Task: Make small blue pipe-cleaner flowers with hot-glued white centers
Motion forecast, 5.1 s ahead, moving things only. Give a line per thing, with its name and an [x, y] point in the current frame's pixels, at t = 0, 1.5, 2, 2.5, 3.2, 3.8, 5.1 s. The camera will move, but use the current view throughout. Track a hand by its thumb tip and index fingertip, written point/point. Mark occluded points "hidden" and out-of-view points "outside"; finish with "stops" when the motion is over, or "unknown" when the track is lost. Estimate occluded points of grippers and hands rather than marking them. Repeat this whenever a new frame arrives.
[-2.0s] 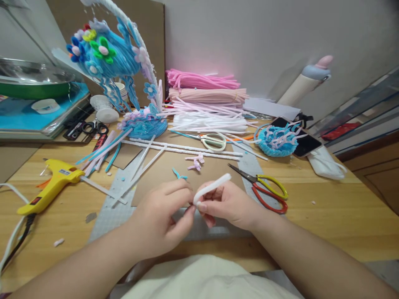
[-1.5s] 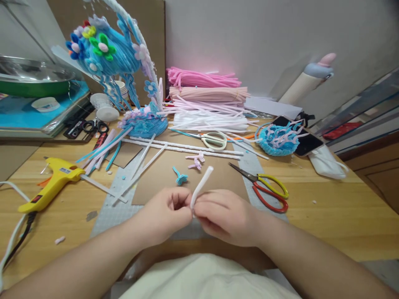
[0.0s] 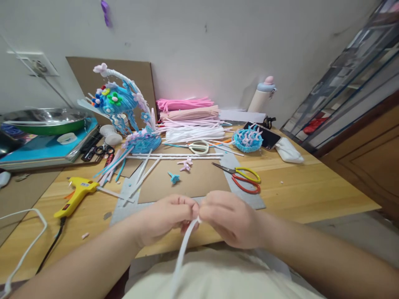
white pipe cleaner: [183, 251] [190, 177] [176, 197] [191, 206] [200, 210] [186, 207] [199, 189]
scissors with red and yellow handles: [236, 174] [236, 174] [236, 174] [236, 174] [236, 174] [234, 172] [216, 203]
left hand: [197, 214]/[193, 223] [197, 185]/[199, 182] [198, 191]/[199, 191] [189, 187]/[192, 188] [187, 190]/[188, 193] [186, 185]/[188, 188] [194, 181]/[190, 185]
right hand: [206, 221]/[200, 226] [205, 191]/[205, 192] [197, 191]/[197, 194] [192, 188]/[194, 195] [192, 190]/[196, 198] [240, 174]/[239, 172] [205, 213]/[221, 209]

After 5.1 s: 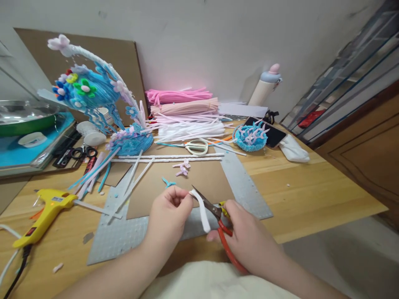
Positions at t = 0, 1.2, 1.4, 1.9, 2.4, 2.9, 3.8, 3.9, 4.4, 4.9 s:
white pipe cleaner: [202, 208] [226, 166] stops
small white pipe-cleaner coil: hidden hidden [213, 190] hidden hidden hidden hidden hidden hidden [158, 225]
scissors with red and yellow handles: [220, 216] [230, 185] [231, 181] [226, 180] stops
left hand: [195, 195]/[190, 200] [221, 181]/[217, 179] [215, 187]/[211, 192] [154, 221]/[154, 228] [155, 224]/[152, 234] [151, 224]/[153, 234] [153, 226]/[155, 237] [153, 227]/[156, 237] [157, 232]/[158, 241] [157, 228]/[157, 230]

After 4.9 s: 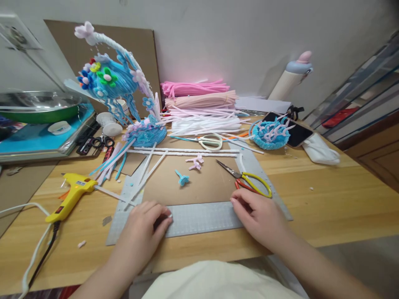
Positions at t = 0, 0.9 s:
small white pipe-cleaner coil: [170, 216] [196, 190]
left hand: [169, 218]/[169, 221] [198, 183]/[195, 195]
right hand: [234, 201]/[233, 205] [196, 190]/[198, 191]

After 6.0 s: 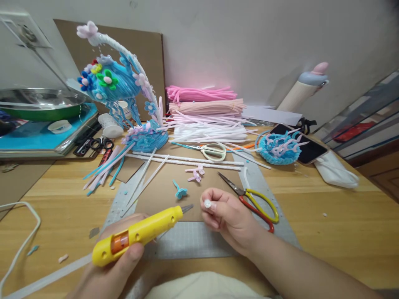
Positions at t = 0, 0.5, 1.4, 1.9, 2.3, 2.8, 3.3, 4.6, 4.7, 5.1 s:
small white pipe-cleaner coil: [208, 203] [207, 200] [205, 198] [202, 215] [202, 216] [201, 218] [199, 219] [196, 216] stops
yellow hot glue gun: [142, 232] [112, 217] [68, 196] stops
small blue pipe-cleaner flower: [181, 193] [181, 193] [184, 193] [194, 212] [196, 216] [197, 217] [197, 217] [194, 214] stops
right hand: [203, 205]/[207, 206] [204, 201]/[209, 202] [202, 197]/[206, 199] [210, 217]/[210, 221] [209, 219]/[207, 220] [206, 222]/[206, 225] [205, 223]/[202, 228] [201, 220]/[198, 220] stops

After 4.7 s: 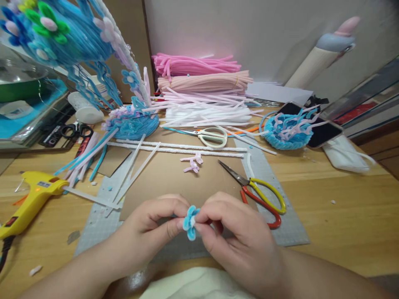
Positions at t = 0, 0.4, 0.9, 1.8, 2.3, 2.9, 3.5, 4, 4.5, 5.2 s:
small white pipe-cleaner coil: [193, 221] [191, 217] [194, 214] [195, 217] [195, 215] [189, 202] [193, 207] [193, 207] [195, 202] [194, 208]
small blue pipe-cleaner flower: [191, 223] [190, 219] [193, 214] [194, 217] [195, 215] [189, 202] [194, 207] [194, 207] [194, 203] [191, 211]
left hand: [190, 223]/[196, 236] [192, 217]/[197, 229] [187, 210]/[197, 214] [181, 205]/[189, 208] [182, 207]/[190, 209] [186, 198]/[181, 204] [185, 208]/[188, 207] [185, 211]/[188, 215] [186, 209]/[186, 217] [192, 210]/[187, 216]
right hand: [202, 223]/[196, 227] [200, 222]/[195, 227] [200, 202]/[198, 205] [191, 220]/[191, 214] [194, 215]/[194, 212] [192, 205]/[190, 199] [190, 205]/[193, 204] [190, 206]/[194, 205] [193, 201]/[194, 198] [189, 209]/[193, 211]

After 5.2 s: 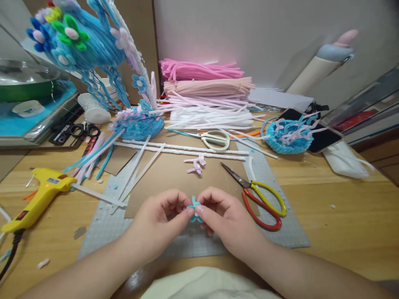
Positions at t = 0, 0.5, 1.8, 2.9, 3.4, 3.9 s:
small blue pipe-cleaner flower: [195, 210] [197, 212] [190, 208] [192, 206] [191, 200] [191, 202]
left hand: [196, 209]/[191, 215] [193, 207]/[185, 220] [198, 210]/[191, 211] [199, 211]/[193, 207] [195, 201]/[190, 199] [197, 203]/[193, 198]
right hand: [194, 207]/[197, 210] [197, 200]/[197, 205] [196, 210]/[200, 214] [199, 210]/[202, 217] [198, 206]/[199, 208] [197, 206]/[199, 209]

